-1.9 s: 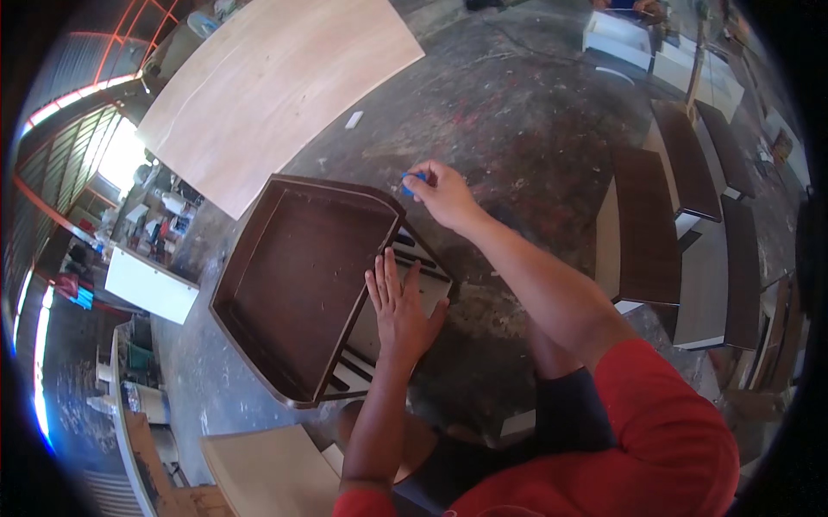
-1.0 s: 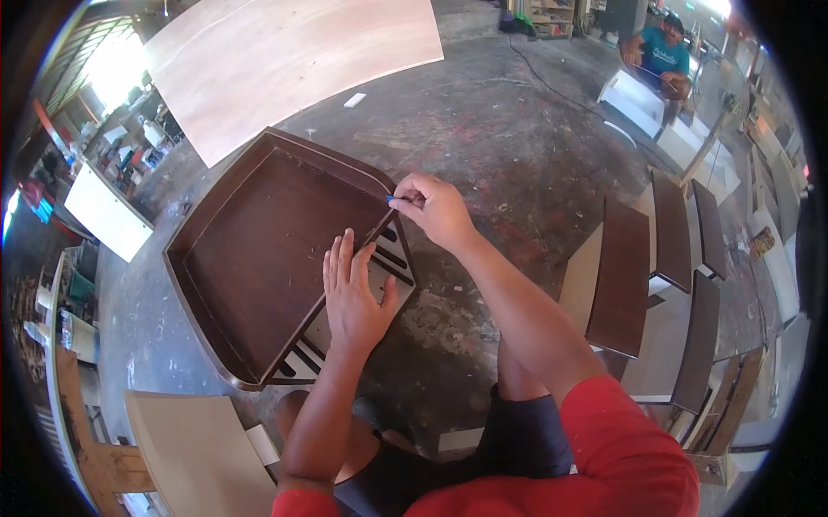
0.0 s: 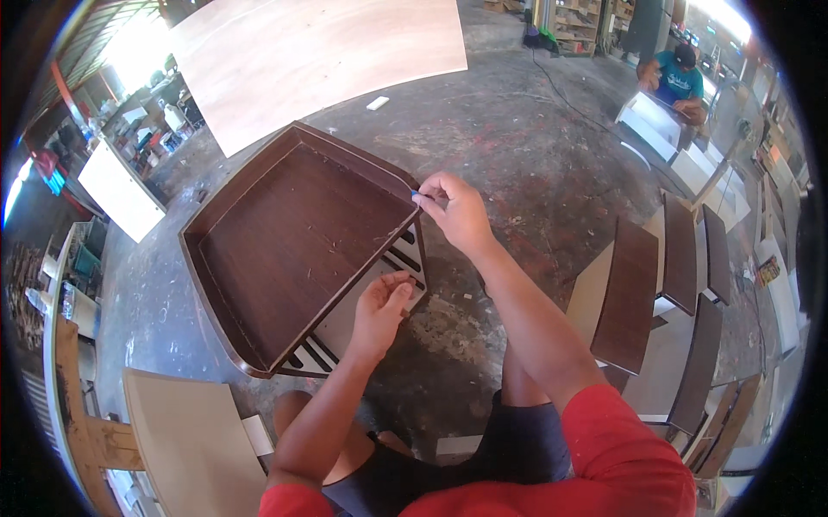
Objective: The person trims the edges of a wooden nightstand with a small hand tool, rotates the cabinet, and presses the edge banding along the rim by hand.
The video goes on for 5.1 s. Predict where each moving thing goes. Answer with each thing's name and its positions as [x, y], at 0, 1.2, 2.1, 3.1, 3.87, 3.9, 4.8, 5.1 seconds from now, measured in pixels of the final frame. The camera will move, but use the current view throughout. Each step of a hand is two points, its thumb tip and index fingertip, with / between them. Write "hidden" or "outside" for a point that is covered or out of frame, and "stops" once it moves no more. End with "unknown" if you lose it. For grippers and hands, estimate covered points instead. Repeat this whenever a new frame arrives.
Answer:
dark brown wooden nightstand: [300, 248] [309, 246] [298, 252] [325, 251] [318, 257] stops
small blue edge trimming tool: [418, 195] [409, 210] hidden [426, 281] [432, 316] [432, 316] [425, 310] [434, 296]
left hand: [408, 286]/[408, 276] [346, 266]/[360, 256] [326, 266]/[344, 258] [313, 314]/[334, 302] [376, 364]/[378, 350] [373, 352]/[370, 336] [364, 262]/[352, 248] [368, 266]/[353, 249]
right hand: [420, 199]/[429, 191] [394, 215]/[405, 211] [396, 189]/[416, 188] [415, 280]/[441, 278] [434, 319]/[441, 311] [431, 319]/[439, 313] [422, 312]/[437, 312] [417, 298]/[436, 298]

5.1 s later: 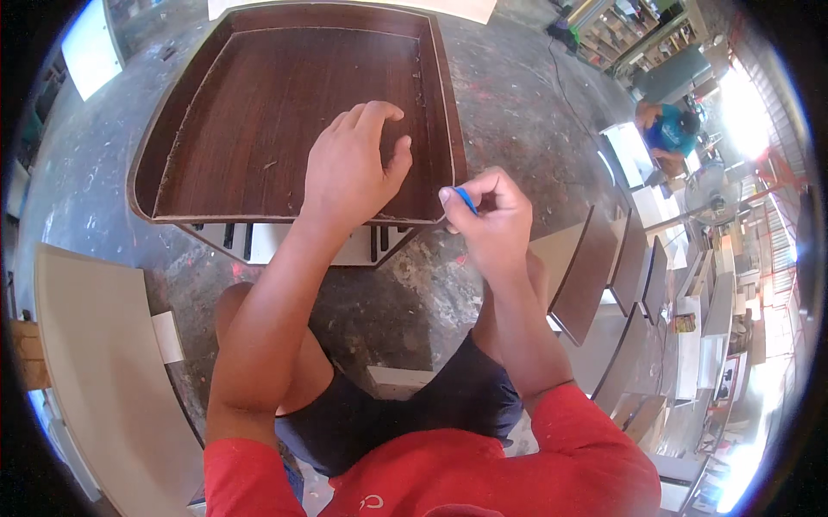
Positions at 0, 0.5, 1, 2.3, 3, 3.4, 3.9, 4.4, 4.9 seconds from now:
small blue edge trimming tool: [463, 198] [452, 103] [441, 43] [438, 29] [450, 91] [457, 127] [431, 30] [439, 55] [459, 155]
left hand: [401, 141]/[392, 116] [401, 146]/[392, 119] [398, 154]/[390, 126] [406, 154]/[398, 124] [405, 154]/[396, 119] [406, 160]/[397, 121] [399, 166]/[389, 115] [400, 153]/[386, 104] [406, 154]/[393, 104]
right hand: [442, 194]/[464, 201] [439, 101]/[454, 104] [428, 40]/[440, 45] [428, 22]/[438, 27] [439, 88]/[452, 94] [441, 120]/[456, 129] [421, 26]/[432, 30] [428, 55]/[440, 58] [444, 151]/[462, 157]

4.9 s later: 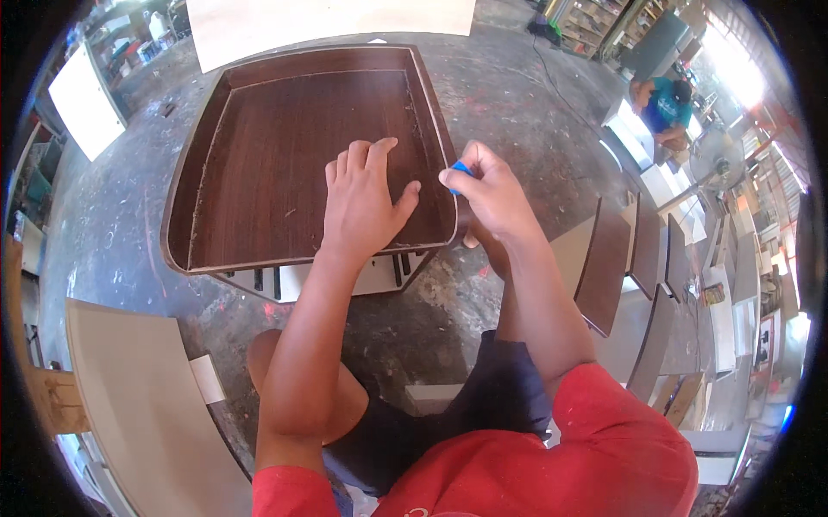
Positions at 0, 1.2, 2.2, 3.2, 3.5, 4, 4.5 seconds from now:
small blue edge trimming tool: [458, 176] [455, 214] [457, 201] [463, 214] [451, 239] [456, 217] [441, 139]
right hand: [444, 175]/[461, 177] [445, 217]/[466, 219] [444, 192]/[464, 197] [450, 208]/[469, 207] [441, 237]/[463, 238] [445, 214]/[466, 212] [428, 137]/[444, 141]

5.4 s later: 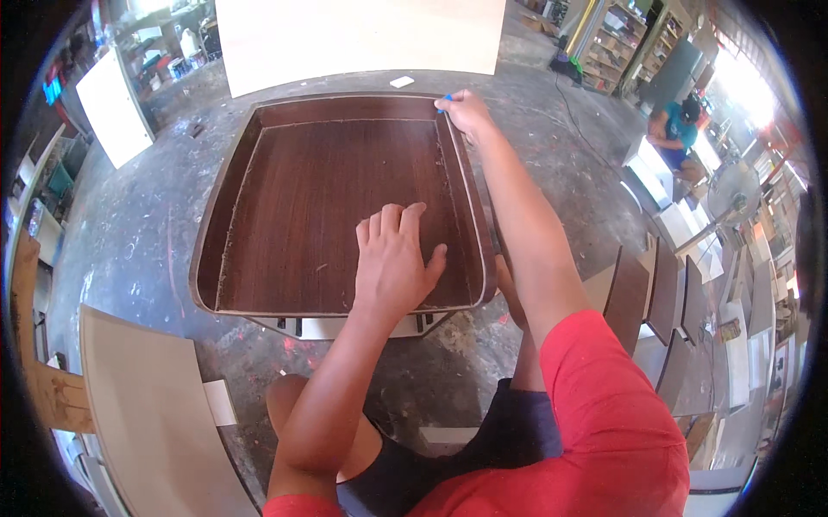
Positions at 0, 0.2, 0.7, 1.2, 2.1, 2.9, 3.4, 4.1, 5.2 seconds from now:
small blue edge trimming tool: [445, 102] [451, 100] [453, 116] [473, 201] [470, 303] hidden hidden hidden [476, 174]
left hand: [437, 246]/[420, 204] [441, 246]/[425, 204] [439, 243]/[423, 200] [437, 236]/[423, 197] [473, 257]/[462, 206] [454, 227]/[444, 186] [436, 155]/[417, 122] [439, 130]/[408, 90] [435, 125]/[423, 92]
right hand: [434, 103]/[450, 101] [438, 99]/[450, 99] [442, 118]/[455, 116] [465, 202]/[477, 200] [464, 306]/[484, 303] [513, 358]/[522, 349] [493, 367]/[498, 354] [507, 213]/[528, 213] [472, 162]/[479, 169]

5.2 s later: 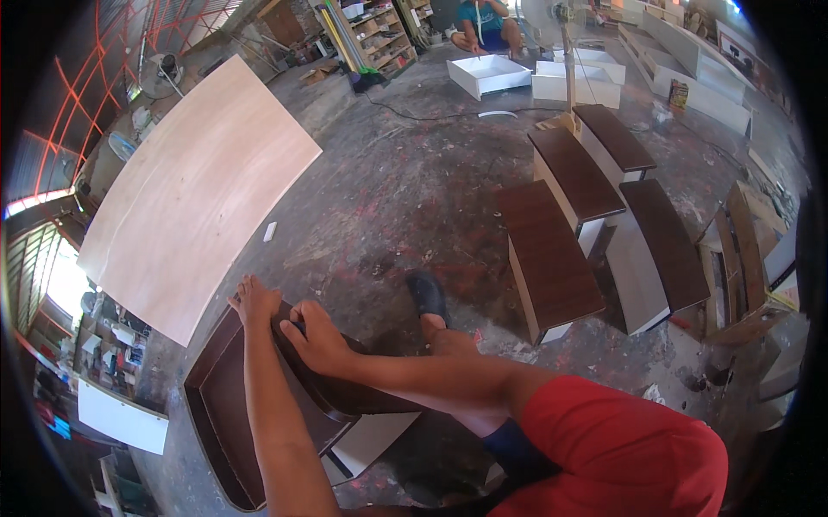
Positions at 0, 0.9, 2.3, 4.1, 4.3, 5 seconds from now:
small blue edge trimming tool: [298, 324] [286, 372] [321, 331] [278, 423] [279, 431] [295, 274]
left hand: [274, 293]/[250, 276] [279, 300]/[260, 284] [284, 278]/[259, 271] [256, 465]/[233, 476] [244, 461]/[222, 465] [242, 458]/[229, 468]
right hand: [285, 324]/[297, 318] [281, 379]/[285, 364] [312, 341]/[321, 335] [265, 427]/[268, 418] [268, 438]/[271, 427] [285, 273]/[297, 277]

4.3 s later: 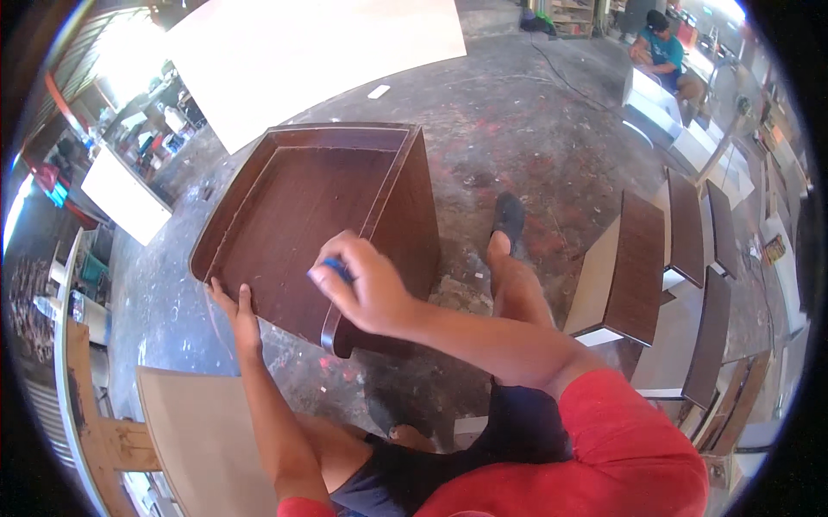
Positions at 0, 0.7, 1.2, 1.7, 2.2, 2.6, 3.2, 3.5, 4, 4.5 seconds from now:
dark brown wooden nightstand: [323, 233] [323, 239] [321, 242] [322, 239] [324, 236] [319, 237] [324, 235] [318, 237] [309, 241] [307, 244]
small blue edge trimming tool: [335, 268] [426, 129] [426, 144] [430, 131] [424, 150] [408, 181] [403, 209] [381, 263] [378, 267] [357, 323]
left hand: [242, 284]/[213, 278] [241, 281]/[217, 285] [241, 282]/[216, 287] [242, 279]/[220, 282] [247, 277]/[223, 280] [247, 278]/[221, 282] [256, 275]/[217, 274] [263, 275]/[223, 267] [271, 273]/[238, 260] [274, 271]/[243, 259]
right hand: [317, 270]/[327, 258] [418, 123]/[424, 134] [418, 132]/[421, 147] [420, 124]/[424, 138] [414, 141]/[422, 156] [398, 171]/[410, 184] [389, 207]/[406, 218] [366, 266]/[386, 270] [360, 274]/[378, 275] [345, 325]/[364, 318]

